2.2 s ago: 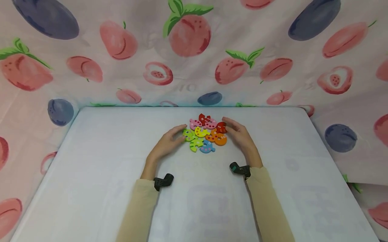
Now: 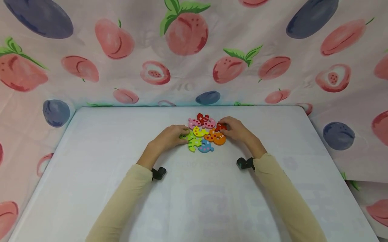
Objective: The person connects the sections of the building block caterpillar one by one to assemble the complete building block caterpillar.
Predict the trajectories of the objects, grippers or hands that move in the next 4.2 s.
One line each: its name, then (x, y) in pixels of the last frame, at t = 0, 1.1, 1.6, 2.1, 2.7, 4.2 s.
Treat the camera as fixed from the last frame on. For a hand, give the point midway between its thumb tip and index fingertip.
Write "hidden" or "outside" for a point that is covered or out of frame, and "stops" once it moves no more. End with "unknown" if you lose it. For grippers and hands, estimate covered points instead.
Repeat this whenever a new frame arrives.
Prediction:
green caterpillar head block: (187, 135) (165, 137) (149, 135) (146, 135) (136, 133) (128, 130)
red caterpillar body block: (221, 126) (218, 126) (185, 130) (182, 131) (171, 134) (140, 129)
left hand: (191, 137) (168, 137) (152, 136) (150, 136) (140, 133) (134, 128)
right hand: (221, 127) (214, 126) (183, 124) (180, 131) (168, 133) (139, 129)

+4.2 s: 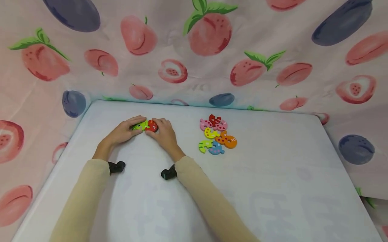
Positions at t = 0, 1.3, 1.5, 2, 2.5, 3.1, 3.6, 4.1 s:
green caterpillar head block: (140, 126) (140, 126) (140, 126) (140, 126) (141, 126) (144, 124) (146, 121) (147, 120)
right hand: (151, 125) (150, 126) (150, 126) (150, 126) (158, 127) (209, 138) (217, 143) (227, 137)

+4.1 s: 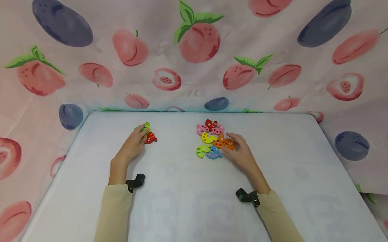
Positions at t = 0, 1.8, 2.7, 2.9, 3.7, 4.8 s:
orange spotted caterpillar block: (219, 143) (219, 143) (219, 143) (219, 143) (195, 137) (155, 139)
right hand: (224, 141) (220, 143) (220, 144) (220, 143) (197, 138) (158, 139)

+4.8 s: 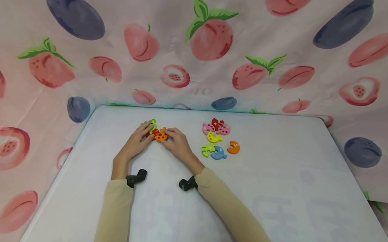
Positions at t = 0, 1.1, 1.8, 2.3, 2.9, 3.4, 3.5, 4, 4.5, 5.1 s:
right hand: (163, 136) (161, 135) (161, 135) (163, 136) (203, 128) (206, 128) (206, 127) (204, 126) (203, 126) (201, 126)

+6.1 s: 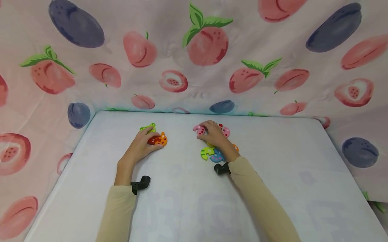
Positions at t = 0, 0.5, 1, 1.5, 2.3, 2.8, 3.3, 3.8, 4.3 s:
pink spotted caterpillar block: (199, 130) (197, 127) (180, 131) (169, 130) (164, 132) stops
right hand: (199, 130) (196, 128) (179, 132) (169, 130) (165, 131) (165, 132) (164, 133) (174, 128) (178, 141)

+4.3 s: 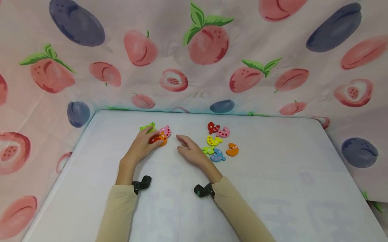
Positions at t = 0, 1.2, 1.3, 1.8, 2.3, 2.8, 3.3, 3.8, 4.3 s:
right hand: (178, 141) (199, 145) (201, 146) (208, 148) (207, 151) (206, 154) stops

